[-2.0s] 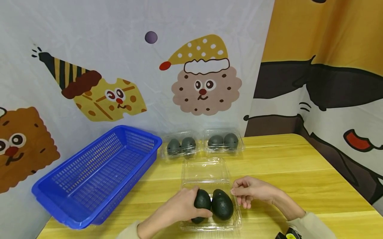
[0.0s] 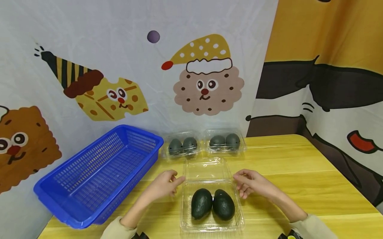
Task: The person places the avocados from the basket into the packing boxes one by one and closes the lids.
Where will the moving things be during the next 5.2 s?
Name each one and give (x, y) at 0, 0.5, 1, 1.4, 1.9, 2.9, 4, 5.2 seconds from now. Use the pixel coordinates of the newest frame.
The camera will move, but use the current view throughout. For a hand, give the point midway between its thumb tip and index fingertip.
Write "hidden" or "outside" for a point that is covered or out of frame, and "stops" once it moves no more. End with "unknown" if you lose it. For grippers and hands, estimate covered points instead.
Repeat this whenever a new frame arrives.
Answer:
dark green avocado: (202, 204) (202, 204) (202, 206) (203, 209) (204, 212) (202, 201) (201, 198) (200, 198)
left hand: (182, 176) (185, 180) (186, 182) (187, 186) (186, 189) (185, 180) (183, 179) (184, 187)

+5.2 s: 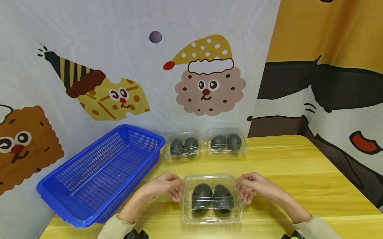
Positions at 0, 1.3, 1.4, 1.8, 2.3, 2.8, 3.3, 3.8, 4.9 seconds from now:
clear plastic clamshell box: (211, 199) (208, 179) stops
dark green avocado: (202, 198) (199, 177) (199, 177) (199, 177) stops
dark green avocado: (223, 199) (218, 178) stops
left hand: (185, 187) (183, 176) (183, 176) (183, 180) (185, 185) (187, 195) stops
right hand: (238, 187) (235, 175) (234, 175) (235, 178) (235, 190) (233, 194) stops

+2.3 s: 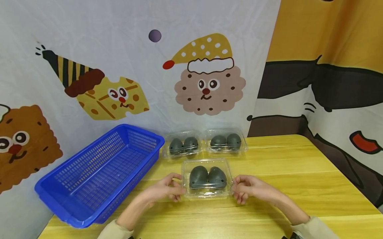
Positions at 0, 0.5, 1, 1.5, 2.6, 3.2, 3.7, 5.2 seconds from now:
clear plastic clamshell box: (207, 179) (207, 178) (207, 176) (207, 176) (207, 176) (207, 176) (207, 177) (217, 175)
dark green avocado: (199, 177) (198, 176) (198, 174) (198, 174) (198, 174) (197, 174) (197, 175) (205, 173)
dark green avocado: (217, 178) (216, 177) (216, 175) (216, 175) (216, 176) (216, 176) (216, 176) (225, 174)
left hand: (184, 185) (186, 195) (188, 193) (188, 193) (187, 194) (187, 194) (185, 192) (195, 188)
right hand: (235, 190) (233, 194) (232, 191) (232, 191) (232, 193) (231, 193) (234, 191) (247, 187)

